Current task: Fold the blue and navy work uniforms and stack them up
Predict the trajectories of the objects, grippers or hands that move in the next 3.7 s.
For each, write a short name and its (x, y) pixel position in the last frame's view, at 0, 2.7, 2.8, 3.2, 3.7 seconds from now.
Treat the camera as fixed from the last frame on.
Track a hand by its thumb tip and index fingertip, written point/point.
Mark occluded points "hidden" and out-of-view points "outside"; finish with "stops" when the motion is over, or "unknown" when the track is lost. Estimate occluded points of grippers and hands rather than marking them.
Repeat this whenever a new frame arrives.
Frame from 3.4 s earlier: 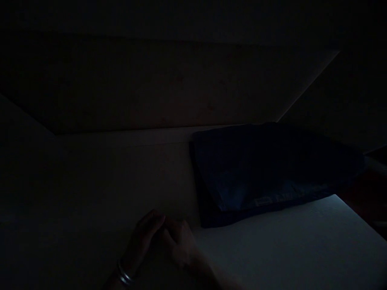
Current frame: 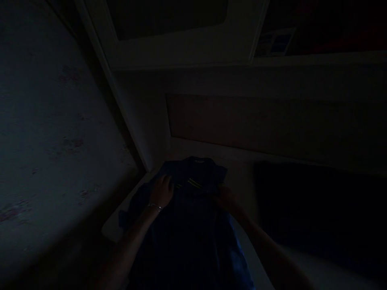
blue work shirt with thin double yellow stripes: (186, 226) hidden hidden hidden (206, 193)
navy work jacket with green reflective stripes: (320, 209) (320, 209) (320, 209) (376, 229) outside
right hand: (212, 193)/(212, 186) (262, 173)/(264, 169) (262, 172)/(266, 165) (307, 188)/(302, 185) outside

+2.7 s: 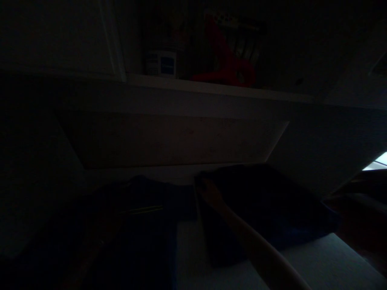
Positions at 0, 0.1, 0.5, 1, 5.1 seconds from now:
navy work jacket with green reflective stripes: (263, 209) (263, 209) (272, 217) (294, 279) outside
right hand: (200, 189)/(201, 182) (200, 186)/(203, 178) (230, 195)/(228, 191) outside unknown

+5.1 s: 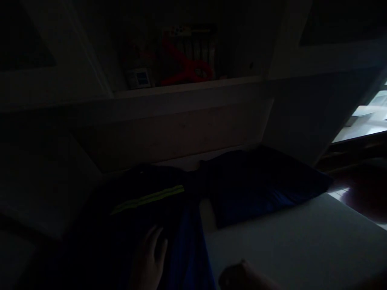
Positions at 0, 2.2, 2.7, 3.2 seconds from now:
navy work jacket with green reflective stripes: (142, 238) (159, 230) stops
navy work jacket with green reflective stripes: (263, 185) hidden (296, 228) (303, 241)
left hand: (161, 240)/(159, 228) (231, 224)/(228, 211) (221, 206)/(224, 202) (253, 249)/(252, 247)

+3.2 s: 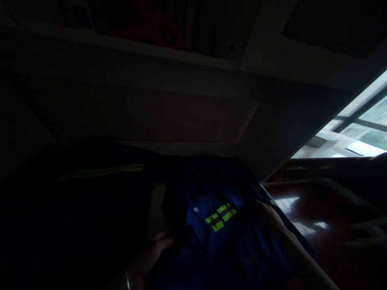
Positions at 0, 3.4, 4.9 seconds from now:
navy work jacket with green reflective stripes: (230, 238) (78, 251) (101, 192)
left hand: (178, 240)/(182, 237) outside unknown

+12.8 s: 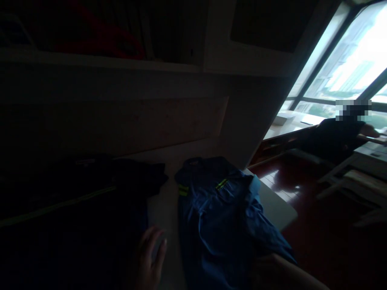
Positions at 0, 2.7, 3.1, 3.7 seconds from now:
lighter blue work jacket with yellow piping: (224, 226) (67, 275) outside (53, 265)
right hand: (254, 274)/(257, 282) (120, 229)/(120, 218) outside (180, 211)/(183, 215)

